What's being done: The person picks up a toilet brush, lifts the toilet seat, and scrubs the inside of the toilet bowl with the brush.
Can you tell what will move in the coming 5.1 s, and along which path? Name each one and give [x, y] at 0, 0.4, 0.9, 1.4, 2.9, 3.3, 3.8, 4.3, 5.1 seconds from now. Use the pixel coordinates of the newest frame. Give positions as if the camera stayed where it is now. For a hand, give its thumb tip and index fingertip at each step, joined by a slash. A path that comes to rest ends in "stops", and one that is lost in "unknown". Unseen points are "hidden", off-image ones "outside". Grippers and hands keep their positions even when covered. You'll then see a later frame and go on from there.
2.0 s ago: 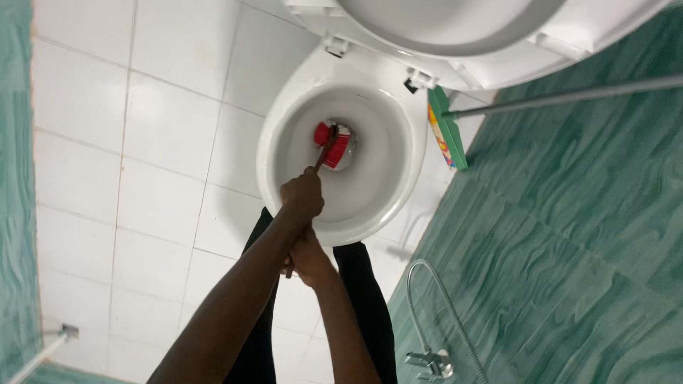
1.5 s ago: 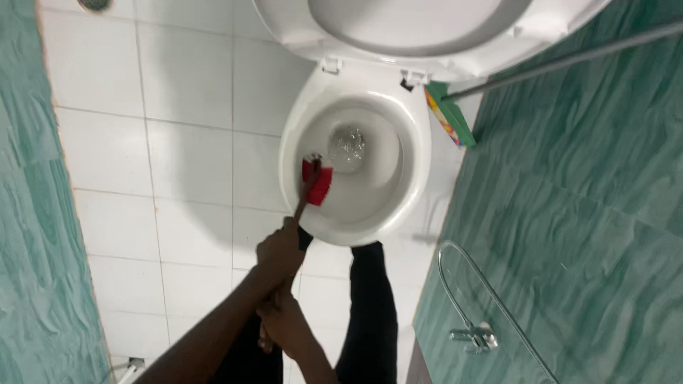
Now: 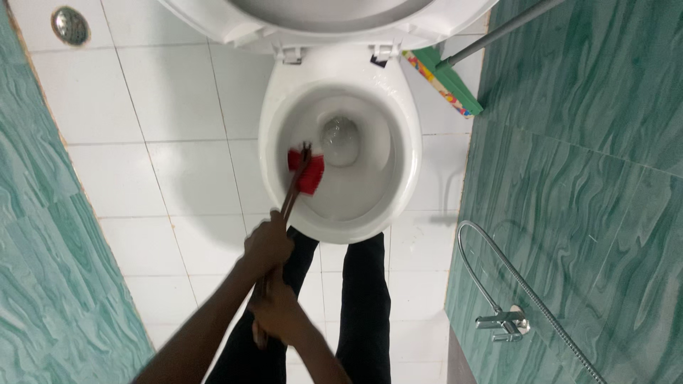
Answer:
red-bristled toilet brush: [286, 210] [287, 193] [326, 257] [307, 238] [308, 256] [298, 158] [288, 222] [339, 154] [372, 220]
left hand: [289, 238]/[276, 219] [290, 225]/[273, 205] [337, 282]/[323, 271] [315, 259]/[306, 250] [311, 286]/[295, 258] [296, 192]/[287, 153] [299, 249]/[283, 233] [353, 158]/[360, 166] [387, 234]/[359, 214]
right hand: [251, 297]/[277, 258] [259, 282]/[276, 253] [324, 356]/[339, 309] [306, 303]/[296, 321] [302, 319]/[293, 341] [279, 227]/[265, 241] [285, 290]/[281, 307] [365, 213]/[374, 208] [379, 303]/[390, 298]

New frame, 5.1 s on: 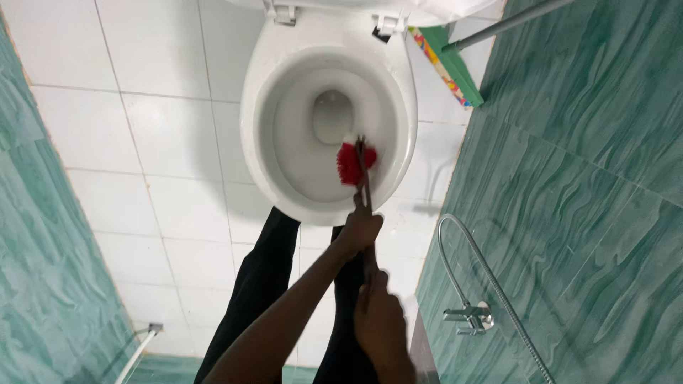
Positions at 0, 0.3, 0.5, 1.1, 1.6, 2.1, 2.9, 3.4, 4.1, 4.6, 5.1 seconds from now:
red-bristled toilet brush: [364, 203] [375, 158] [359, 207] [286, 181] [318, 240] [278, 167] [396, 145] [342, 222] [369, 156] [371, 176] [362, 182]
left hand: [377, 219]/[352, 195] [394, 173]/[369, 156] [373, 225]/[342, 196] [293, 219]/[273, 172] [341, 261]/[302, 216] [287, 198]/[272, 145] [413, 156]/[386, 146] [362, 235]/[323, 208] [376, 150]/[364, 163] [377, 210]/[377, 199] [393, 197]/[359, 177]
right hand: [361, 288]/[373, 283] [385, 244]/[396, 242] [348, 293]/[363, 288] [266, 263]/[259, 268] [308, 313]/[304, 322] [267, 243]/[254, 266] [414, 221]/[415, 213] [343, 278]/[342, 282] [382, 232]/[385, 197] [385, 242]/[389, 212] [376, 254]/[380, 226]

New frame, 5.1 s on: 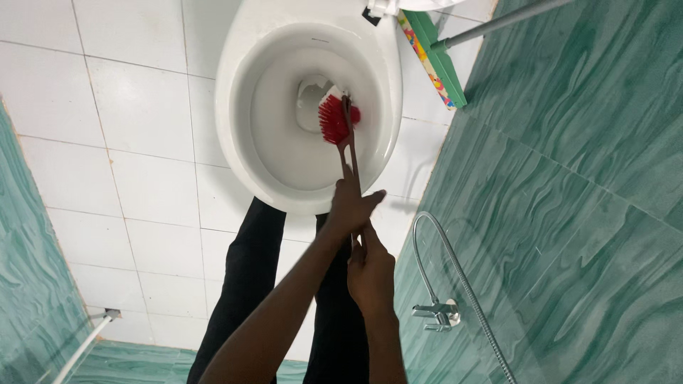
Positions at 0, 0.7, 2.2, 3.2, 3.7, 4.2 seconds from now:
red-bristled toilet brush: [350, 171] [278, 205] [241, 139] [253, 118] [326, 205] [341, 165]
left hand: [380, 189]/[347, 165] [293, 224]/[267, 186] [239, 183]/[239, 127] [251, 164]/[241, 114] [336, 223]/[322, 205] [359, 174]/[347, 172]
right hand: [359, 245]/[364, 217] [273, 280]/[282, 260] [216, 223]/[206, 239] [221, 191]/[209, 208] [304, 280]/[306, 268] [336, 221]/[347, 207]

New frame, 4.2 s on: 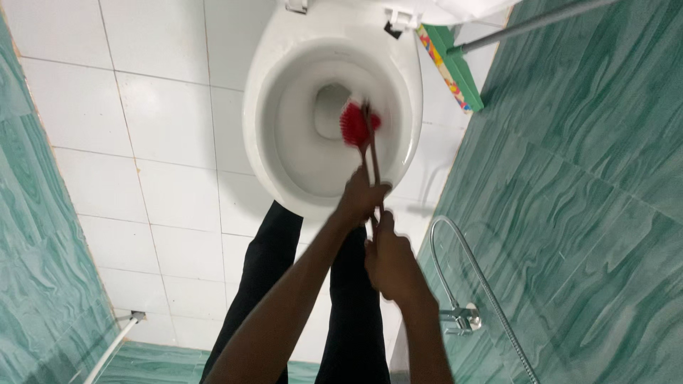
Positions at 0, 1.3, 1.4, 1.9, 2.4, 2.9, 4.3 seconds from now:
red-bristled toilet brush: [371, 176] [306, 198] [305, 175] [307, 217] [286, 166] [337, 237] [288, 178]
left hand: [387, 184]/[374, 182] [310, 227]/[301, 183] [305, 202]/[301, 159] [306, 246]/[298, 202] [284, 199]/[276, 153] [353, 264]/[320, 234] [288, 206]/[274, 161]
right hand: [370, 231]/[379, 217] [276, 282]/[291, 256] [270, 257]/[282, 235] [264, 295]/[277, 285] [231, 257]/[255, 229] [329, 317]/[336, 299] [268, 255]/[251, 270]

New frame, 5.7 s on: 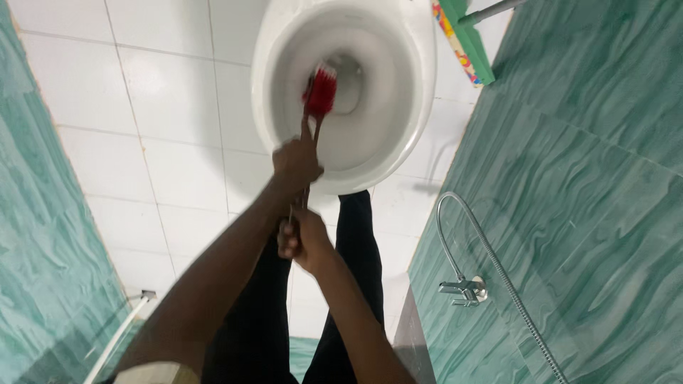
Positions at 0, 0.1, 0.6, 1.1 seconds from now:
red-bristled toilet brush: [309, 137] [317, 177] [353, 153] [354, 102]
left hand: [318, 169]/[301, 117] [324, 197]/[305, 153] [363, 165]/[360, 168] [367, 95]/[368, 99]
right hand: [294, 203]/[288, 215] [299, 232]/[294, 240] [344, 203]/[353, 194] [351, 124]/[348, 120]

